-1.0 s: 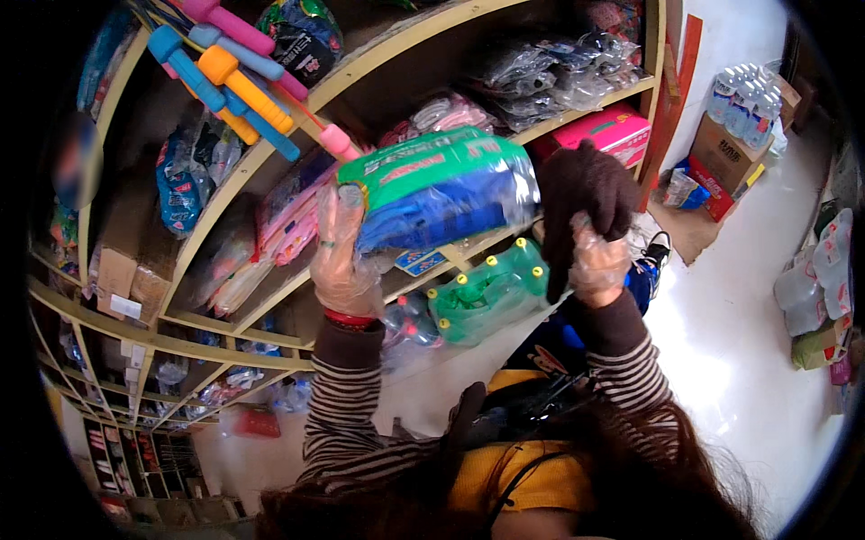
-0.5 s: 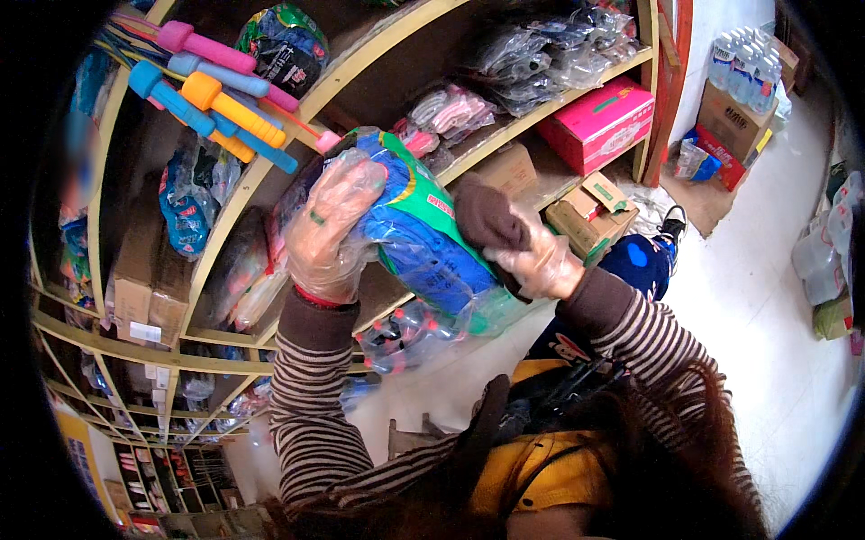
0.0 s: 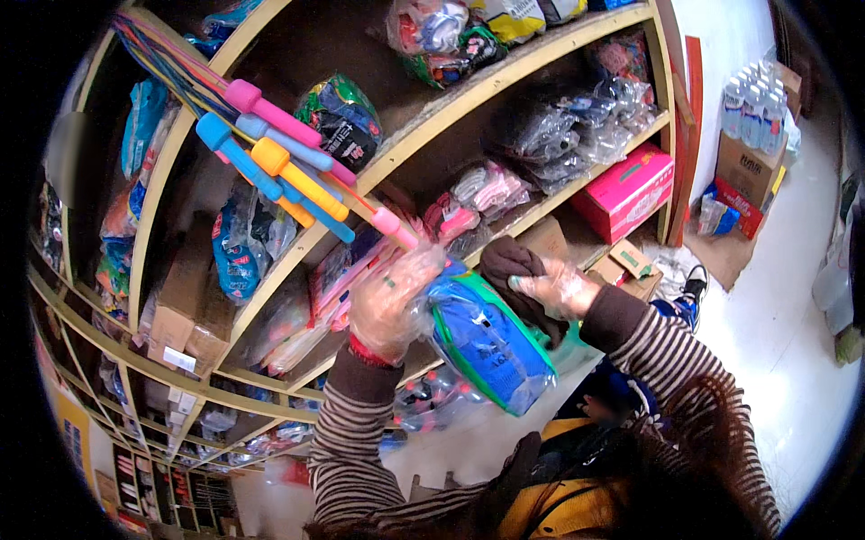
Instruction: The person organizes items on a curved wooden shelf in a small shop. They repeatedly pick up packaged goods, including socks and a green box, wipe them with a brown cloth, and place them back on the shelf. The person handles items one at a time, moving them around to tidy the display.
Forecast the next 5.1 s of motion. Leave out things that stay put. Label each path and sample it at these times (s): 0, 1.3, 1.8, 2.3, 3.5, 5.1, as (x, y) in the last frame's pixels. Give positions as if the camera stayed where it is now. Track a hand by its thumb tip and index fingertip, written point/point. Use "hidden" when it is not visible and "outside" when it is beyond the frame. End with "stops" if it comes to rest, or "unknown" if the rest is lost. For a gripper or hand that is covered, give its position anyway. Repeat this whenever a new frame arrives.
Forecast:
green and blue plastic pack of gloves: (487, 337) (510, 324) (463, 314) (393, 194) (374, 75) (384, 61)
brown cloth: (516, 277) (436, 125) (503, 221) (570, 292) (594, 296) (594, 289)
left hand: (434, 287)/(441, 263) (456, 350)/(456, 333) (396, 338)/(390, 319) (305, 264)/(307, 244) (326, 81)/(315, 79) (341, 102)/(319, 88)
right hand: (510, 280)/(487, 247) (409, 114)/(409, 110) (510, 216)/(492, 186) (587, 274)/(570, 262) (607, 291)/(587, 275) (613, 268)/(596, 258)

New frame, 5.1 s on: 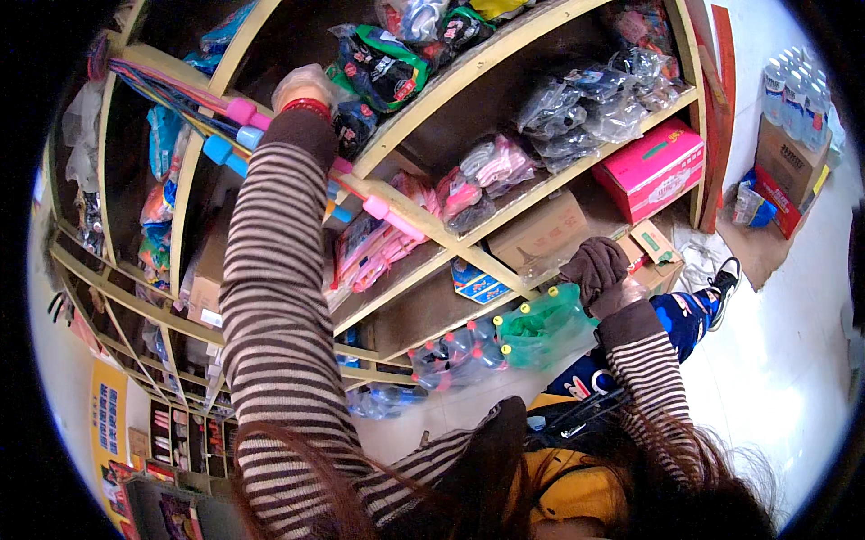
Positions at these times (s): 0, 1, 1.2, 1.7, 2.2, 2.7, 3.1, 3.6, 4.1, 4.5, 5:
brown cloth: (595, 273) (337, 63) (314, 102) (363, 84) (519, 210) (596, 233) outside outside outside outside outside
left hand: (335, 93)/(316, 81) (398, 114)/(361, 96) (388, 128)/(362, 119) (340, 124)/(317, 114) (369, 143)/(357, 84) (406, 120)/(382, 44) (428, 108)/(402, 49) (428, 99)/(401, 50) (424, 94)/(408, 54) (422, 93)/(404, 61) (433, 89)/(412, 58)
right hand: (618, 253)/(600, 240) (364, 63)/(338, 72) (323, 107)/(311, 98) (384, 120)/(357, 87) (513, 224)/(519, 190) (589, 233)/(599, 213) outside (504, 11)/outside outside outside outside

